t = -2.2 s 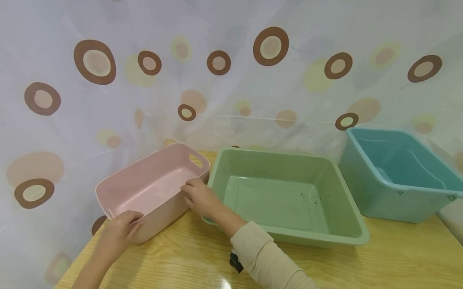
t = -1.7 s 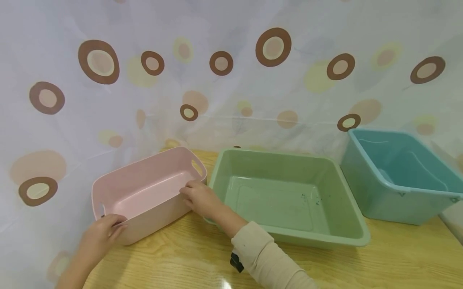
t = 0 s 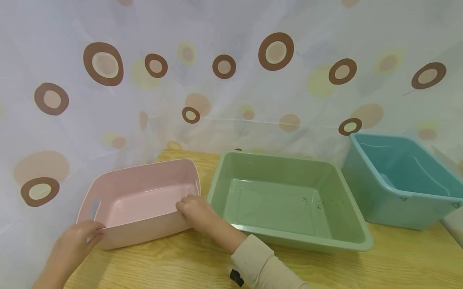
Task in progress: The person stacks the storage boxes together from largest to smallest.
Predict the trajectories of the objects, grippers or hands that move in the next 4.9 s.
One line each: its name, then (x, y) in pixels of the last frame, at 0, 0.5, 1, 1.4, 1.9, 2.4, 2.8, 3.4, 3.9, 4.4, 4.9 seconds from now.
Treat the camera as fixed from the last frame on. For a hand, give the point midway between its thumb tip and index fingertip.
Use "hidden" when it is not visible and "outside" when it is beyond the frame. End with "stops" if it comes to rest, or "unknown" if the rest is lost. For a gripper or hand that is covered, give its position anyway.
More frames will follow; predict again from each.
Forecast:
pink storage box with handles: (140, 202) (140, 203) (135, 194) (131, 185) (142, 176) (157, 168) (172, 164) (187, 162) (197, 161) (213, 160) (228, 160)
left hand: (116, 230) (112, 229) (103, 220) (98, 211) (107, 200) (122, 189) (137, 184) (154, 180) (165, 178) (181, 176) (197, 175)
right hand: (192, 208) (193, 207) (190, 195) (188, 189) (195, 182) (209, 176) (221, 175) (234, 174) (243, 174) (257, 176) (271, 176)

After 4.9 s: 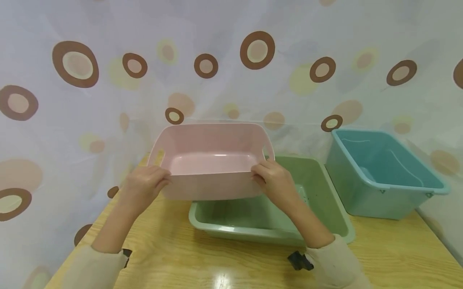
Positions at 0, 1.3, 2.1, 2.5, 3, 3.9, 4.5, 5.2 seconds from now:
pink storage box with handles: (211, 161) (246, 160) (265, 166) (268, 173) (268, 178) (268, 185) (268, 188) (268, 189)
left hand: (179, 178) (211, 175) (230, 182) (234, 187) (236, 193) (235, 200) (236, 202) (236, 204)
right hand: (256, 175) (289, 177) (307, 185) (311, 192) (310, 197) (308, 204) (307, 207) (307, 209)

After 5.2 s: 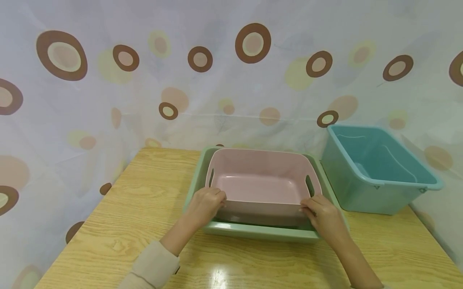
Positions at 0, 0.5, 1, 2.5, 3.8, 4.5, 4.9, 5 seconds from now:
left hand: (231, 201) (230, 202) (230, 202) (243, 199) (283, 192) (311, 199) (324, 202) (326, 202)
right hand: (302, 205) (301, 206) (300, 207) (301, 204) (348, 204) (375, 197) (384, 184) (384, 182)

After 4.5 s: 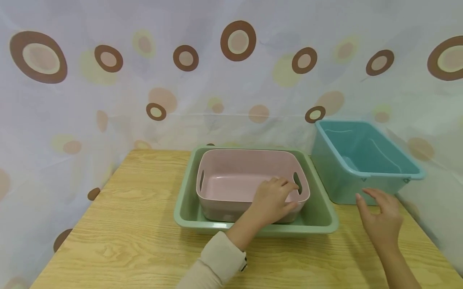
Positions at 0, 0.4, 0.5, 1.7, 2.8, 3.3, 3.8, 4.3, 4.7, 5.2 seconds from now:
blue plastic storage box: (363, 162) (363, 162) (363, 162) (364, 162) (365, 163) (367, 166) (368, 168) (369, 169) (370, 171) (370, 173)
left hand: (300, 194) (313, 197) (315, 197) (339, 192) (339, 193) (343, 194) (343, 194) (343, 194) (345, 192) (350, 188)
right hand: (361, 189) (369, 176) (369, 175) (350, 170) (353, 173) (355, 178) (356, 180) (356, 182) (357, 185) (361, 190)

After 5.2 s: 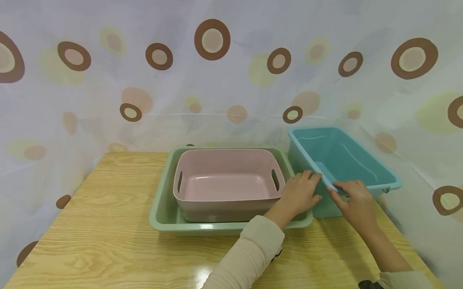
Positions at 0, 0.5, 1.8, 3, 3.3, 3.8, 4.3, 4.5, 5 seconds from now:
blue plastic storage box: (340, 170) (340, 171) (342, 173) (342, 174) (342, 175) (342, 174) (343, 176) (344, 176) (347, 178)
left hand: (323, 185) (325, 187) (332, 192) (333, 191) unknown
right hand: (332, 187) (333, 188) (341, 193) (354, 200) (345, 193) (341, 191) (345, 193) (348, 194) (354, 195)

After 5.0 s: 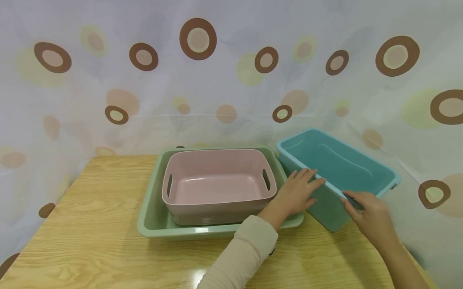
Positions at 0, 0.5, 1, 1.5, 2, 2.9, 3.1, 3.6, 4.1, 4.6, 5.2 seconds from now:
blue plastic storage box: (336, 176) (339, 178) (340, 179) (343, 180) (345, 182) (349, 184) stops
left hand: (324, 189) (322, 188) (320, 186) (318, 186) (314, 183) (319, 189) (322, 191) (324, 191) (325, 188) (325, 192) (325, 192)
right hand: (342, 193) (352, 198) (360, 200) (372, 200) (382, 201) (392, 200) (392, 201) (385, 198) (375, 198) (375, 201) (375, 204)

